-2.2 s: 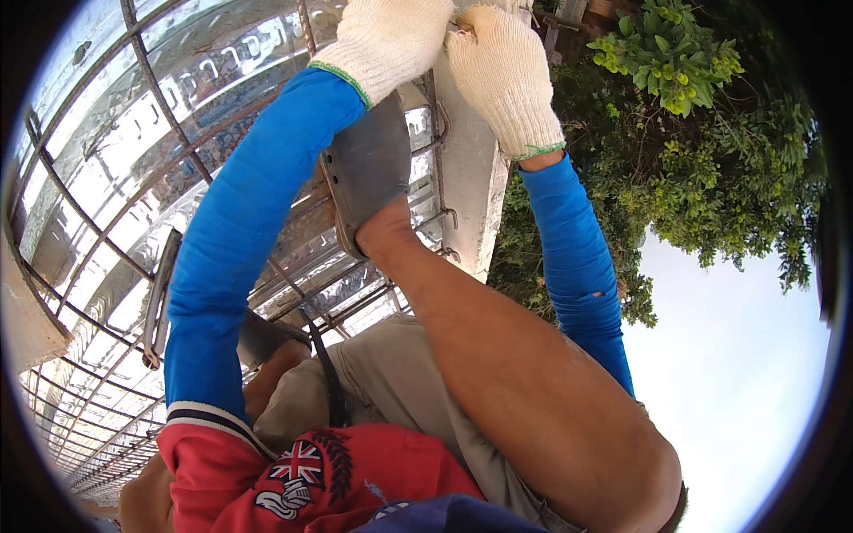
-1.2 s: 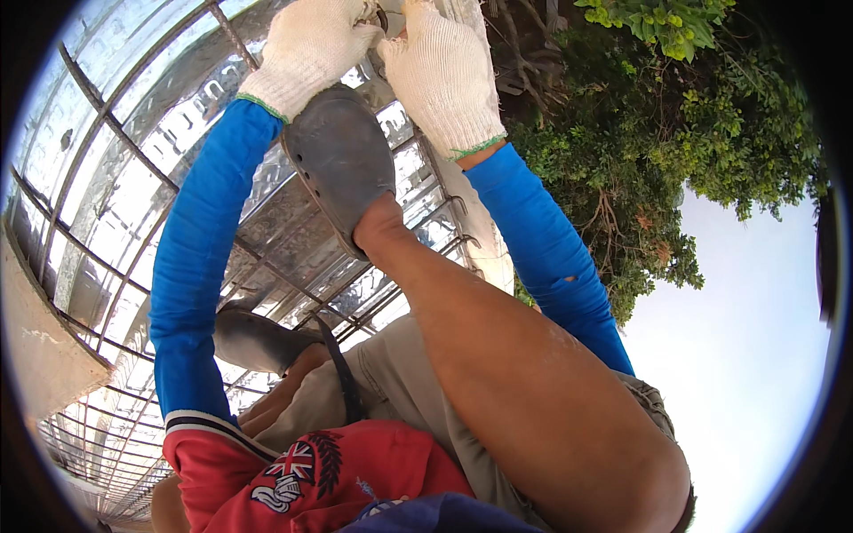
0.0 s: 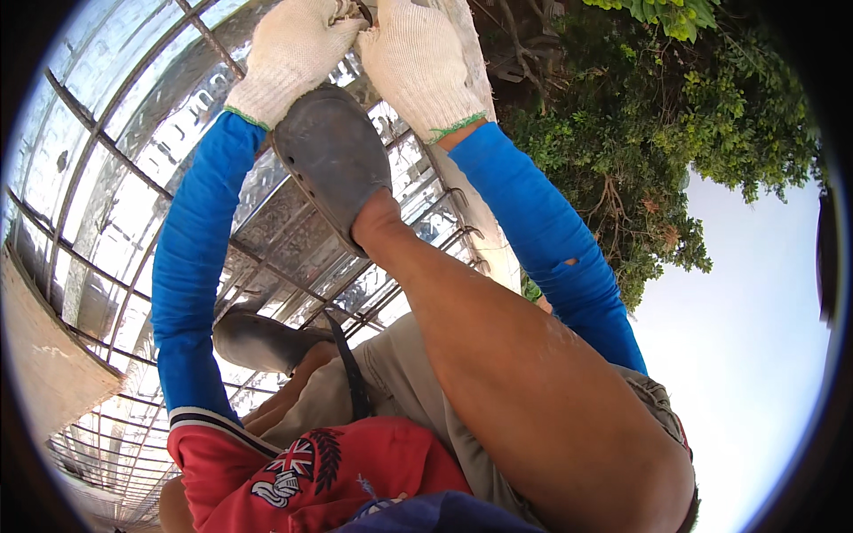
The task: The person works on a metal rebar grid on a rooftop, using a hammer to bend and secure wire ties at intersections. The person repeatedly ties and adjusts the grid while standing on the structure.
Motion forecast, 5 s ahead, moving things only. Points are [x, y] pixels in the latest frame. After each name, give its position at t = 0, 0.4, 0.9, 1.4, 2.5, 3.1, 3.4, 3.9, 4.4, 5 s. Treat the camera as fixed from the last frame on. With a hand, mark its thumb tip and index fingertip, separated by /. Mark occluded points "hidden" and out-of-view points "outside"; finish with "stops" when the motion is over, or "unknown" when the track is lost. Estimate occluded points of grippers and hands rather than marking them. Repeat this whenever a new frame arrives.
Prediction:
thin metal tie wire: [350, 15] [368, 35] [394, 68] [423, 108] hidden hidden hidden [344, 57] [310, 75] [272, 98]
left hand: [353, 21]/[347, 17] [361, 20]/[348, 19] outside/[363, 7] outside [353, 27]/[354, 20] outside [333, 14]/[340, 14] [352, 22]/[351, 33] [344, 16]/[348, 23] [330, 1]/[332, 11]
right hand: [375, 22]/[387, 18] [357, 38]/[370, 38] [321, 48]/[339, 33] [389, 35]/[386, 39] [382, 21]/[398, 15] [320, 69]/[337, 54] [325, 68]/[342, 48] [339, 82]/[341, 64] [370, 10]/[367, 2] [364, 17]/[371, 16]

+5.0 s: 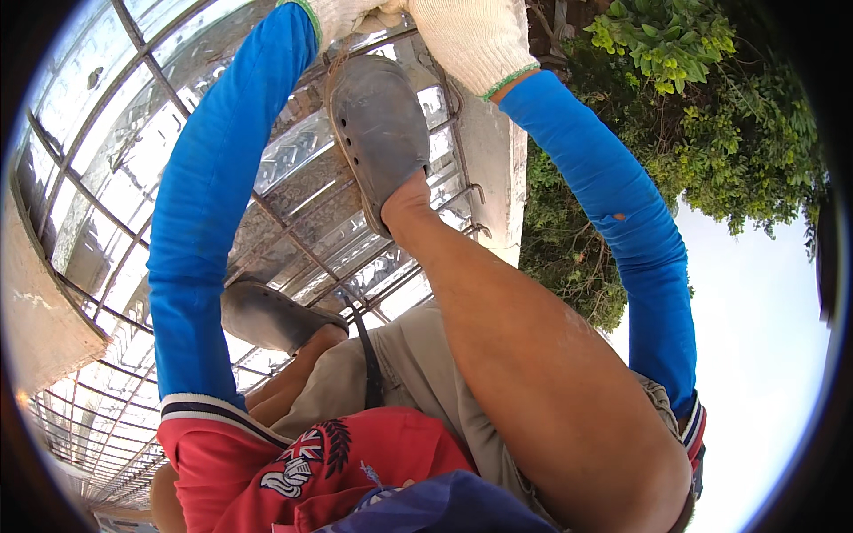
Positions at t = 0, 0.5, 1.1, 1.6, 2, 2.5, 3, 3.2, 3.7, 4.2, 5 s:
thin metal tie wire: [333, 67] outside outside outside outside outside [425, 80] [424, 66] outside outside outside
left hand: outside/[408, 1] outside outside outside outside outside [439, 27]/[419, 23] [424, 34]/[411, 23] [425, 35]/[417, 27] [404, 27]/[403, 19] outside
right hand: [441, 14]/[444, 15] [434, 12]/[457, 15] [475, 7]/outside [441, 20]/[431, 4] [448, 20]/[442, 9] [435, 4]/[455, 8] [435, 63]/[428, 62] [434, 65]/[434, 59] outside outside/[443, 1] [419, 21]/[428, 18]

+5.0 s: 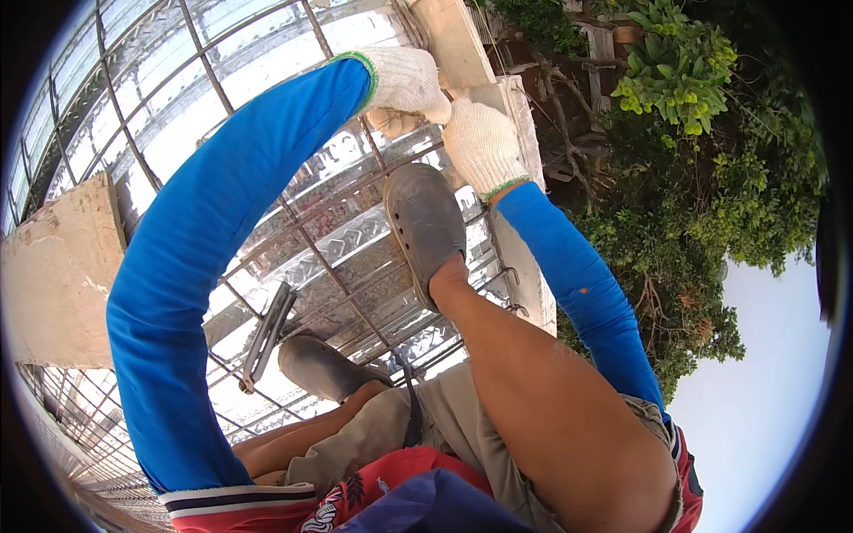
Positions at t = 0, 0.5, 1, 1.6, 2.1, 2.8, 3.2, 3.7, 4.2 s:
thin metal tie wire: [445, 96] [443, 105] [451, 109] [452, 125] hidden hidden hidden [443, 90] [457, 109]
left hand: [429, 115]/[413, 110] [376, 137]/[352, 142] [435, 141]/[429, 106] [441, 129]/[431, 136] [469, 102]/[441, 101] [463, 88]/[435, 89] [451, 107]/[430, 98] [358, 132]/[337, 133] [408, 148]/[407, 128]
right hand: [451, 128]/[458, 125] [445, 120]/[464, 128] [447, 120]/[465, 121] [450, 127]/[470, 114] [456, 147]/[457, 140] [466, 132]/[467, 125] [453, 137]/[453, 129] [451, 113]/[458, 112] [476, 155]/[481, 146]

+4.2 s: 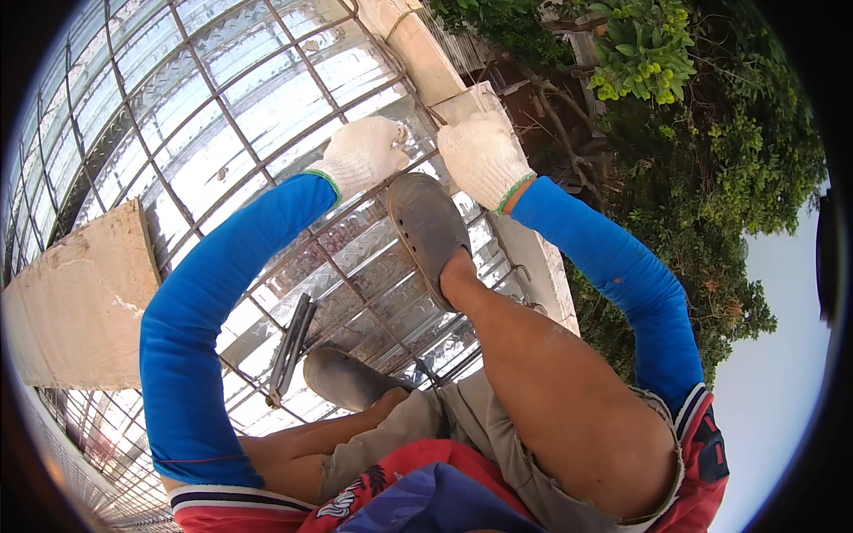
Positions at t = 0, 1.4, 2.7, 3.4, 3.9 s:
thin metal tie wire: [435, 120] hidden [428, 170] [444, 152] [465, 100]
left hand: [398, 162]/[395, 146] [425, 127]/[429, 127] [428, 154]/[421, 138] [435, 144]/[439, 128] [463, 120]/[449, 106]
right hand: [459, 157]/[463, 148] [423, 191]/[436, 178] [430, 188]/[440, 182] [439, 172]/[455, 166] [489, 90]/[488, 87]

